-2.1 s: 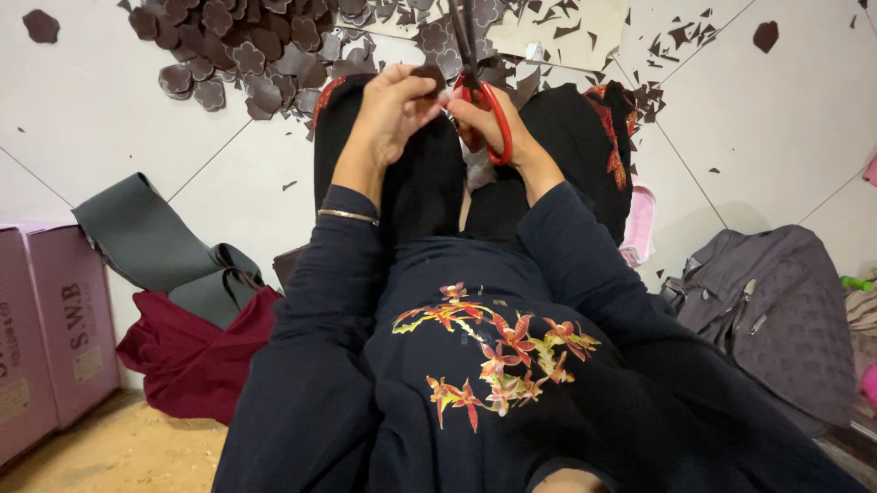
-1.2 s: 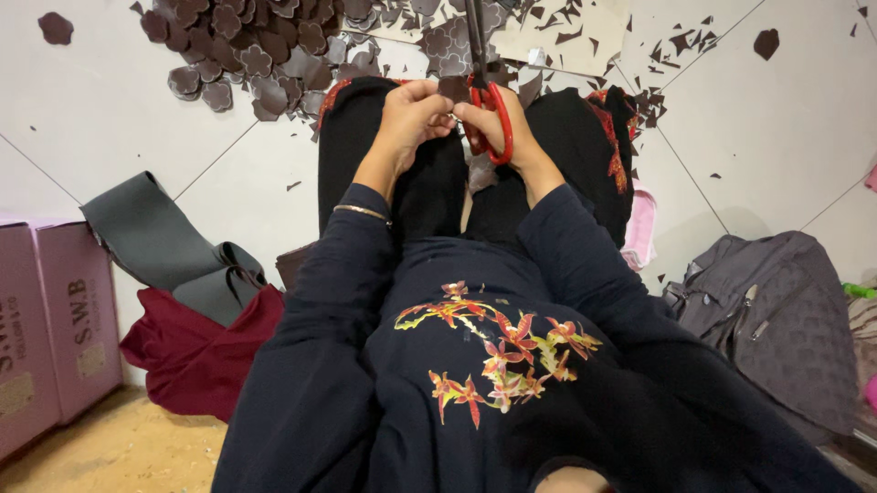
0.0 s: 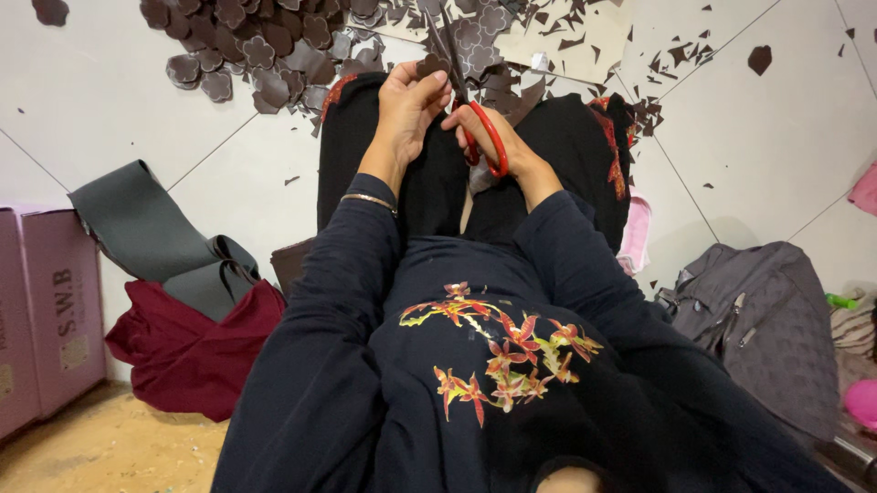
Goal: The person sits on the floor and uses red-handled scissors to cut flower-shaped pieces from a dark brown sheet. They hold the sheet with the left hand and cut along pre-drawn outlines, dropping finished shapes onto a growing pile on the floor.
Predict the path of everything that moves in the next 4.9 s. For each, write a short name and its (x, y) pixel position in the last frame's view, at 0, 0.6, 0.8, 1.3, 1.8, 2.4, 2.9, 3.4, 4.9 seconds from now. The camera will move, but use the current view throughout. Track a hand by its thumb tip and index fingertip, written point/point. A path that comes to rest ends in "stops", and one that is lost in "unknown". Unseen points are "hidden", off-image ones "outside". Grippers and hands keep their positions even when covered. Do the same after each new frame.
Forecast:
red-handled scissors: (462, 99) (468, 97) (469, 98) (475, 93) (476, 96) (483, 97) (490, 89) (556, 56) (520, 70)
small brown flower cutout: (433, 67) (438, 63) (439, 63) (443, 60) (443, 59) (447, 60) (441, 46) hidden hidden
dark brown sheet with flower outlines: (474, 40) (474, 40) (474, 40) (474, 40) (474, 40) (474, 40) (474, 40) (474, 40) outside
left hand: (441, 72)/(431, 65) (444, 71)/(435, 65) (445, 72)/(436, 65) (451, 67)/(441, 60) (451, 66)/(441, 59) (454, 66)/(443, 60) (447, 55)/(436, 48) outside (450, 34)/(449, 24)
right hand: (463, 107)/(450, 130) (468, 108)/(453, 126) (470, 106)/(456, 128) (490, 97)/(463, 133) (497, 94)/(464, 138) (507, 89)/(472, 141) (518, 80)/(459, 124) (547, 52)/(513, 72) (494, 93)/(498, 96)

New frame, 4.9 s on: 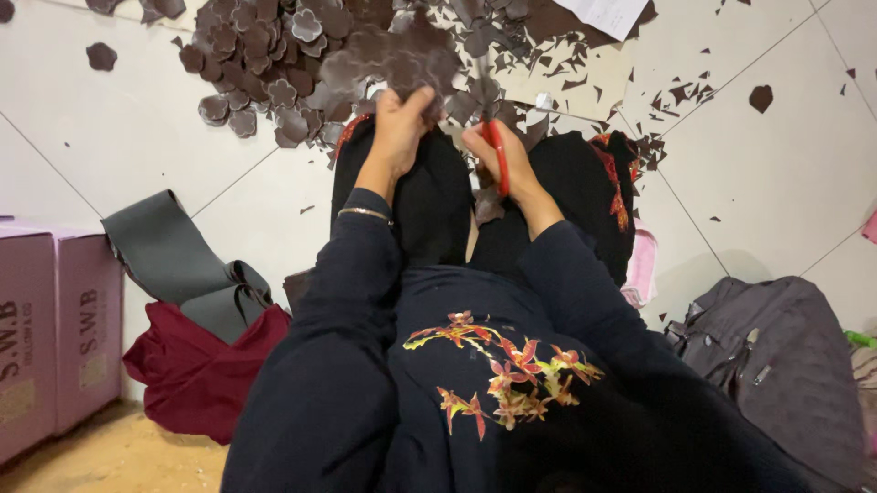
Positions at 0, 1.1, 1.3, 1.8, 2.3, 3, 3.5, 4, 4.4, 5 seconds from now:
red-handled scissors: (489, 118) (468, 128) (466, 131) (462, 134) (463, 134) (462, 135) stops
dark brown sheet with flower outlines: (391, 63) (416, 60) (415, 64) (407, 71) (406, 71) (404, 71) (401, 75) (399, 76) (400, 76) (407, 75)
left hand: (430, 90)/(430, 82) (442, 91)/(432, 72) (443, 95)/(432, 74) (441, 102)/(426, 75) (441, 100)/(424, 73) (439, 101)/(423, 74) (435, 104)/(420, 79) (431, 104)/(416, 80) (427, 104)/(414, 77) (419, 105)/(409, 73)
right hand: (467, 135)/(472, 137) (469, 141)/(460, 150) (472, 145)/(458, 151) (471, 143)/(453, 154) (477, 143)/(457, 157) (473, 145)/(459, 158) (468, 148)/(458, 161) (465, 148)/(459, 163) (461, 148)/(461, 165) (458, 150)/(465, 171)

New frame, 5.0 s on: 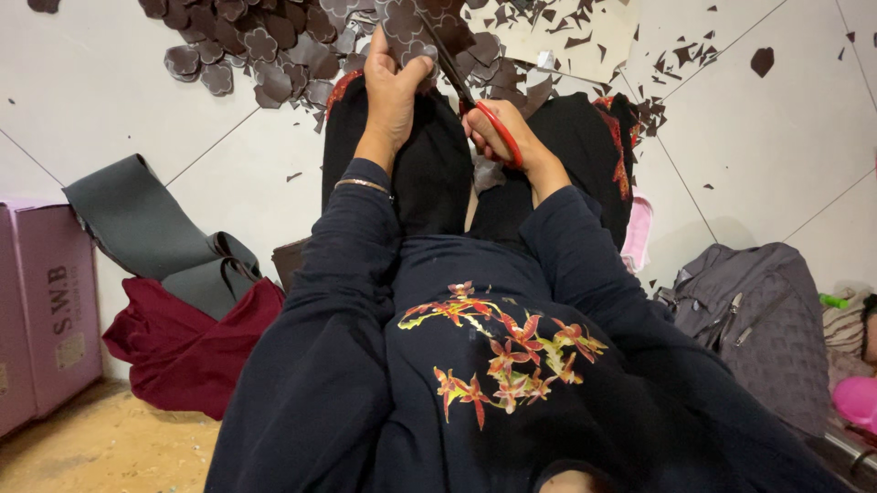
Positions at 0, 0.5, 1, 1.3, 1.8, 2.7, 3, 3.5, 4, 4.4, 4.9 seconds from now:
red-handled scissors: (466, 99) (462, 104) (464, 106) (473, 104) (599, 75) hidden hidden (827, 138) (658, 125) (668, 67) (651, 67)
dark brown sheet with flower outlines: (414, 23) (428, 29) (433, 31) (441, 17) (627, 11) hidden hidden outside (719, 24) outside outside
left hand: (426, 58)/(415, 21) (427, 57)/(421, 15) (432, 61)/(427, 13) (340, 57)/(336, 26) (301, 170)/(255, 142) (305, 168)/(259, 139) (311, 171)/(265, 142) (320, 174)/(280, 146) (556, 13)/outside (688, 10)/outside (665, 13)/outside
right hand: (468, 111)/(472, 134) (464, 119)/(467, 134) (476, 115)/(466, 136) (496, 109)/(469, 146) (668, 90)/(563, 123) outside/(716, 211) outside/(776, 196) (862, 196)/(746, 164) (668, 160)/(612, 150) (674, 95)/(624, 102) (662, 89)/(612, 93)

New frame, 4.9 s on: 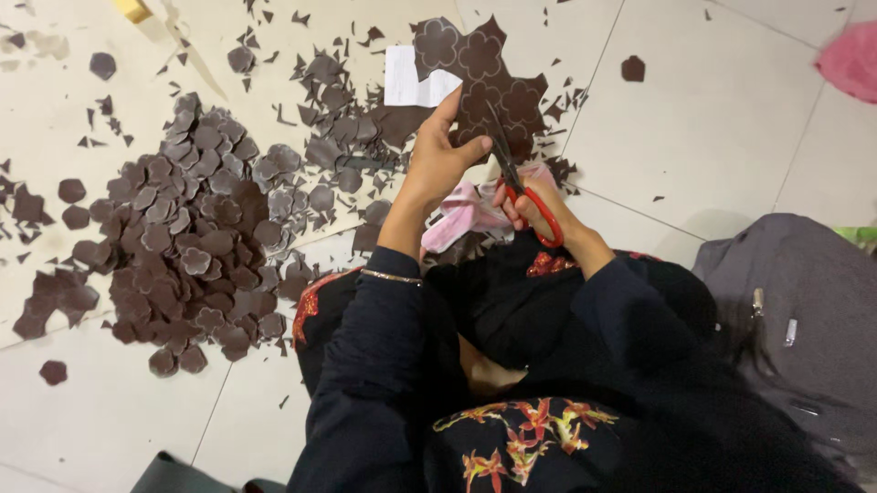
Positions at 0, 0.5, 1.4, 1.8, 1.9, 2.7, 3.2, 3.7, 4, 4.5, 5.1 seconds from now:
red-handled scissors: (511, 178) (499, 163) (506, 172) (510, 173) (512, 173) (514, 169) (523, 170) (528, 168) (526, 169) (522, 178) (522, 170)
dark brown sheet with flower outlines: (488, 85) (469, 70) (501, 110) (503, 114) (505, 114) (512, 116) (515, 122) (516, 122) (518, 123) (519, 136) (518, 126)
left hand: (488, 143)/(475, 84) (474, 133)/(447, 65) (485, 148)/(461, 78) (486, 147)/(470, 79) (486, 148)/(472, 82) (491, 150)/(467, 87) (489, 155)/(480, 92) (483, 144)/(479, 99) (488, 147)/(483, 102) (485, 163)/(485, 91) (482, 137)/(467, 96)
right hand: (526, 201)/(498, 204) (513, 189)/(490, 193) (531, 199)/(497, 204) (538, 197)/(509, 205) (541, 196)/(512, 205) (542, 194)/(509, 202) (554, 192)/(527, 205) (561, 191)/(534, 205) (559, 192)/(532, 205) (560, 192)/(530, 208) (556, 189)/(524, 208)

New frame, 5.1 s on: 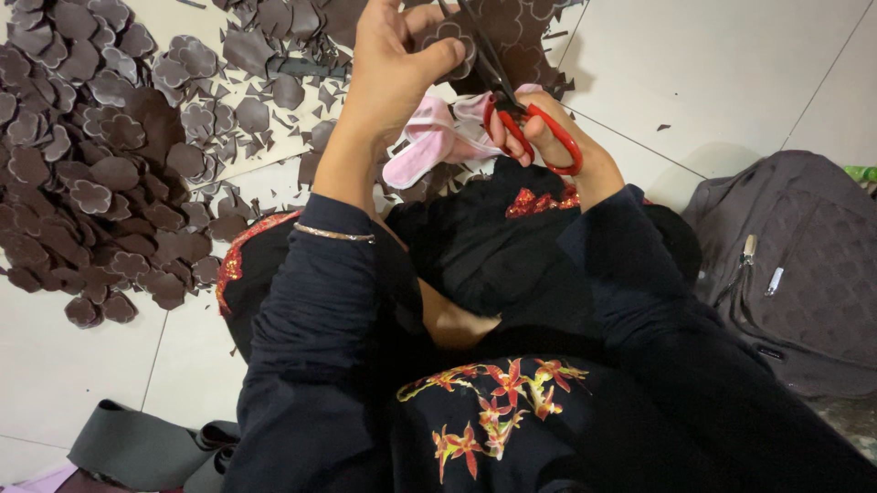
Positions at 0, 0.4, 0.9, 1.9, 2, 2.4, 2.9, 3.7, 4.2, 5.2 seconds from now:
red-handled scissors: (507, 99) (505, 97) (499, 101) (495, 92) (492, 92) (494, 90) (502, 77) (491, 86) (496, 90) (505, 75)
dark brown sheet with flower outlines: (507, 34) (508, 31) (501, 35) (489, 32) (489, 32) (491, 34) (474, 71) (451, 124) stops
left hand: (458, 49)/outside (455, 41)/outside (452, 46)/outside (461, 38)/outside (462, 37)/outside (462, 34)/outside (461, 37)/outside (468, 54)/outside (469, 52)/outside (462, 47)/(446, 21)
right hand: (550, 129)/(506, 145) (549, 127)/(509, 142) (537, 127)/(499, 146) (523, 120)/(487, 134) (518, 120)/(486, 133) (519, 121)/(495, 138) (525, 107)/(484, 114) (527, 116)/(480, 134) (534, 110)/(485, 137) (539, 108)/(489, 122)

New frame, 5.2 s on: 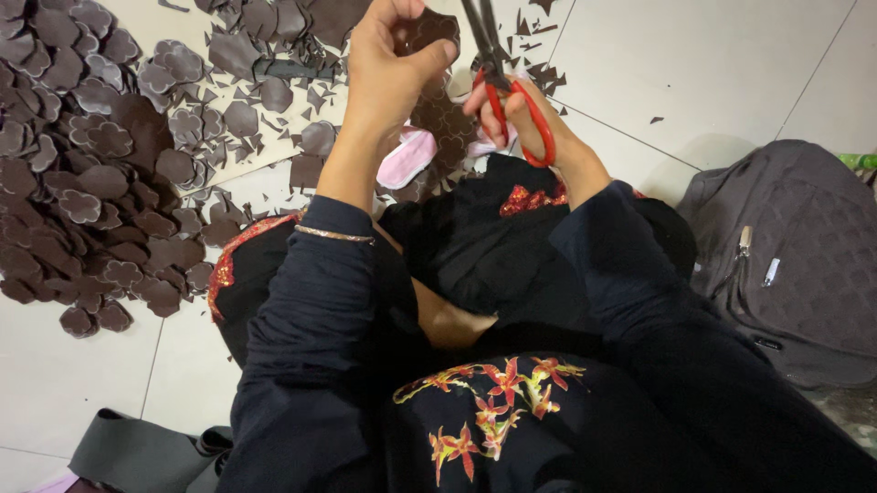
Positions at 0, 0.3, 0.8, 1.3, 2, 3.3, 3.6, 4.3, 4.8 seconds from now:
red-handled scissors: (493, 71) (494, 82) (489, 87) (487, 88) (483, 91) (494, 87) (500, 89) (487, 100) (486, 102)
small brown flower cutout: (433, 33) (438, 35) (441, 34) (438, 40) (436, 43) (426, 18) (424, 23) (418, 43) (417, 41)
left hand: (449, 44)/(432, 18) (449, 35)/(445, 39) (450, 37)/(437, 38) (445, 37)/(432, 44) (447, 39)/(437, 41) (444, 23)/(433, 34) (442, 28)/(428, 43) (437, 48)/(421, 57) (435, 46)/(420, 51)
right hand: (527, 105)/(480, 119) (503, 106)/(469, 106) (488, 110)/(470, 121) (492, 112)/(470, 126) (516, 123)/(494, 142) (521, 122)/(503, 132) (521, 120)/(509, 134) (509, 129)/(508, 144) (503, 128)/(501, 145)

